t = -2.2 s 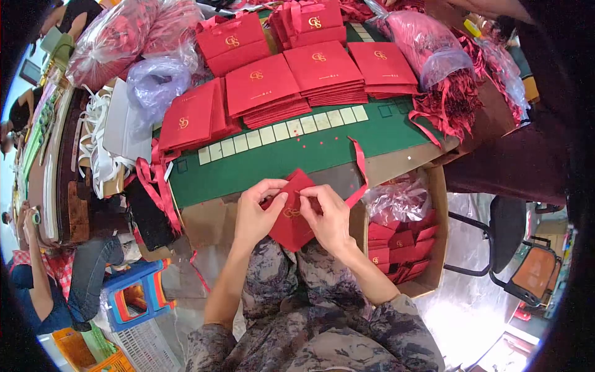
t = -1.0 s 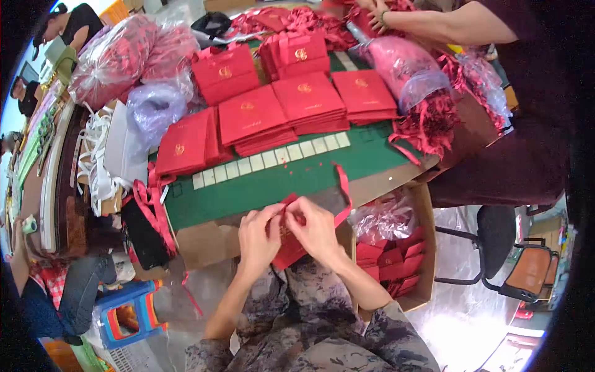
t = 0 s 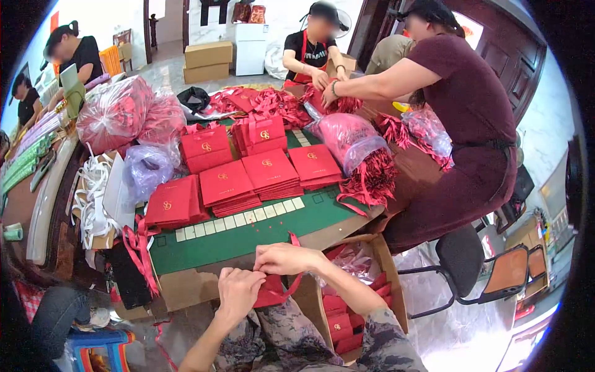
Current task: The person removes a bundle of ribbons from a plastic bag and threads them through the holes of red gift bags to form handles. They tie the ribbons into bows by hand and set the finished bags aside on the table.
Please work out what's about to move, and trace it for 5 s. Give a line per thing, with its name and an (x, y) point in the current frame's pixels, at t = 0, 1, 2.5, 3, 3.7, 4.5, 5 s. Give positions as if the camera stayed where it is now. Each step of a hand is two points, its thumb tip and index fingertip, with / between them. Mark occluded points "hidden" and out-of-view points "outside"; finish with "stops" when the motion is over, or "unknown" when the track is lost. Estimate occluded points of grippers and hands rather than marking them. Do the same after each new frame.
red gift bag with gold logo: (268, 289) (257, 283) (238, 265) (238, 265) (238, 268) (243, 267) (244, 266)
red satin ribbon: (297, 277) (268, 274) (259, 254) (251, 254) (250, 252) (254, 252) (255, 252)
left hand: (264, 281)/(261, 278) (249, 268)/(248, 263) (252, 279)/(250, 273) (239, 282)/(238, 279) (219, 267)/(211, 253) (227, 273)/(220, 266) (227, 274)/(222, 268)
right hand: (264, 271)/(259, 271) (256, 235)/(259, 235) (269, 255)/(265, 256) (248, 282)/(246, 275) (243, 275)/(245, 270) (236, 271)/(240, 268) (235, 271)/(240, 269)

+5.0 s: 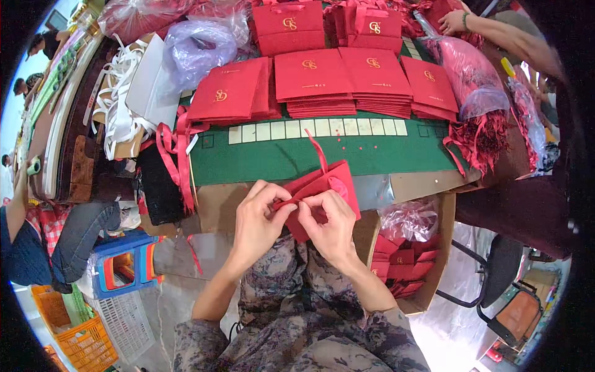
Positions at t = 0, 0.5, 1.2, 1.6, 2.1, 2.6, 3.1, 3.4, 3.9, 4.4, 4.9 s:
red gift bag with gold logo: (316, 201) (319, 202) (314, 227) (309, 231) (306, 232) (305, 231) (312, 233) (312, 233) (317, 231) (326, 228) (316, 225)
red satin ribbon: (337, 186) (335, 184) (325, 231) (322, 236) (306, 181) (305, 184) (322, 179) (323, 182) (329, 187) (339, 165) (335, 162)
left hand: (290, 206)/(285, 198) (287, 204)/(286, 198) (301, 217)/(297, 210) (297, 212)/(294, 205) (293, 208)/(289, 200) (302, 190)/(294, 177) (315, 181)/(315, 169) (318, 187)/(319, 179) (322, 196)/(318, 176) (312, 246)/(311, 200) (304, 239)/(302, 207)
right hand: (303, 205)/(311, 205) (297, 206)/(304, 200) (309, 207)/(312, 202) (309, 203)/(309, 203) (308, 152)/(309, 158) (315, 189)/(324, 183) (338, 175)/(336, 169) (331, 183)/(324, 175) (335, 174)/(330, 172) (347, 141)/(342, 140) (349, 139)/(347, 138)

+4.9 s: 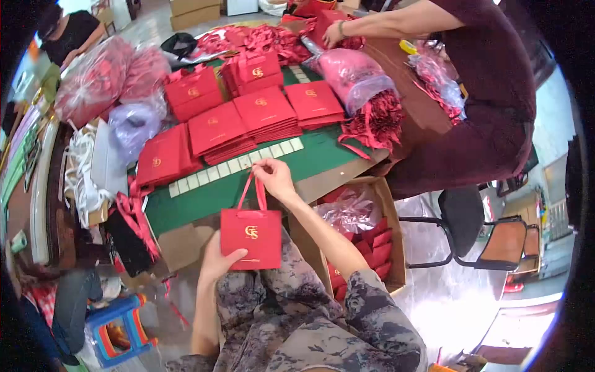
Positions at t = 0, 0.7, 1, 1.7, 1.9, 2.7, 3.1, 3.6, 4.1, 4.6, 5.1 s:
red gift bag with gold logo: (251, 239) (215, 219) (235, 232) (239, 229) (239, 229) (245, 229) (246, 226) (247, 226) (247, 231) stops
red satin ribbon: (253, 189) (215, 183) (222, 189) stops
red satin ribbon: (352, 147) (340, 145) (295, 161) (270, 176) (268, 178) (284, 183) (289, 189) (287, 191) (288, 191) (289, 192) (292, 182)
left hand: (243, 251)/(234, 228) (217, 242)/(217, 232) (259, 256)/(257, 237) (250, 226)/(242, 219) (248, 228)/(241, 224) (248, 218)/(242, 200) (244, 217)/(242, 206) (239, 215)/(239, 207) (240, 218)/(242, 212) (242, 220)/(245, 213) (248, 219)/(243, 213)
right hand: (254, 168)/(254, 167) (342, 156)/(344, 157) (274, 180)/(276, 177) (256, 208)/(256, 205) (261, 217)/(261, 209) (261, 215)/(266, 212) (255, 214)/(259, 214) (251, 214)/(258, 214) (253, 219)/(261, 217) (252, 218)/(259, 216) (260, 209)/(256, 199)

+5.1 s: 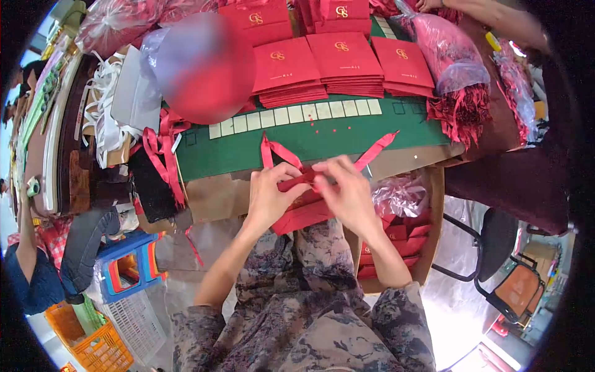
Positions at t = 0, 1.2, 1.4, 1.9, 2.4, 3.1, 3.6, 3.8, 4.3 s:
red gift bag with gold logo: (299, 203) (292, 206) (295, 204) (302, 211) (287, 194) (283, 190) (281, 190) (279, 192) (282, 196)
red satin ribbon: (367, 156) (355, 174) (363, 167) (352, 187) (327, 195) (331, 177) (292, 168) (290, 161) (295, 166)
left hand: (300, 185)/(296, 176) (306, 190)/(304, 187) (308, 188)/(308, 188) (312, 199)/(314, 192) (295, 183)/(295, 177) (272, 164)/(268, 153) (256, 183)/(249, 159) (256, 185)/(252, 165) (256, 185)/(253, 172)
right hand: (320, 180)/(319, 166) (316, 177)/(307, 172) (324, 188)/(317, 181) (318, 193)/(314, 192) (327, 132)/(329, 131) (363, 154)/(375, 156) (302, 179)/(299, 173) (278, 178)/(275, 173) (277, 185)/(276, 179)

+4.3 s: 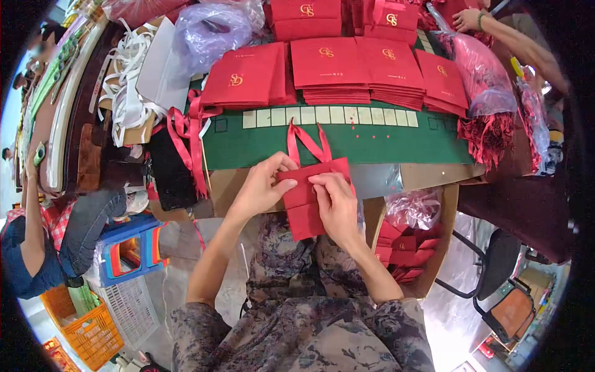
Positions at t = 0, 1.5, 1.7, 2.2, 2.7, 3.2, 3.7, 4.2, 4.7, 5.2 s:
red gift bag with gold logo: (316, 198) (319, 198) (319, 196) (324, 202) (333, 205) (328, 202) (328, 202) (333, 199) (333, 202) (323, 84)
red satin ribbon: (300, 141) (300, 141) (300, 141) (300, 141) (300, 141) (300, 141) (300, 141) (300, 141) (329, 149) (308, 33)
red satin ribbon: (337, 169) (343, 173) (343, 172) (324, 206) (331, 166) (334, 159) (337, 153) (341, 151) (350, 140) (342, 29)
left hand: (291, 183)/(290, 169) (294, 184)/(297, 174) (294, 183)/(296, 173) (309, 191)/(312, 185) (318, 187)/(310, 180) (323, 150)/(314, 144) (330, 145)/(324, 142) (334, 156)/(319, 137) (330, 211)/(326, 178) (285, 71)/(291, 54)
right hand: (316, 187)/(316, 180) (305, 185)/(308, 180) (303, 183)/(309, 178) (318, 176)/(320, 173) (329, 137)/(326, 138) (339, 141)/(347, 138) (339, 140)/(338, 132) (343, 134)/(338, 134) (360, 116)/(357, 116) (396, 138)/(392, 132)

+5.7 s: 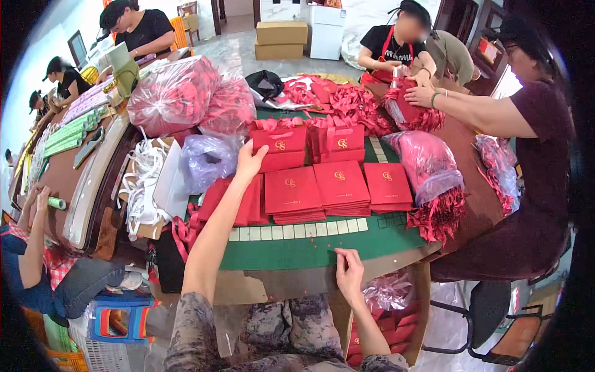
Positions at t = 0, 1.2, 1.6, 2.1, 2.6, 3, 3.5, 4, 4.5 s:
small stack of flat red gift bags: (226, 201) (226, 201) (226, 201) (229, 201) (232, 227) (268, 276) (296, 270) (295, 270) (313, 267)
thick stack of flat red gift bags: (255, 201) (255, 201) (255, 201) (255, 201) (255, 201) (255, 201) (255, 201) (236, 196) (243, 263)
left hand: (266, 146)/(266, 139) (264, 154)/(247, 144) (241, 188)/(232, 171) (217, 218)/(203, 209) (218, 251)/(211, 242) (249, 296)/(243, 288) (224, 204)/(236, 214) (232, 200)/(232, 202) (242, 281)/(235, 273)
right hand: (341, 255)/(339, 251) (337, 257)/(336, 252) (337, 258)/(335, 252) (248, 229)/(240, 209) (259, 252)/(256, 238) (292, 280)/(297, 262) (320, 272)/(325, 258) (318, 270)/(324, 255) (334, 268)/(339, 255)

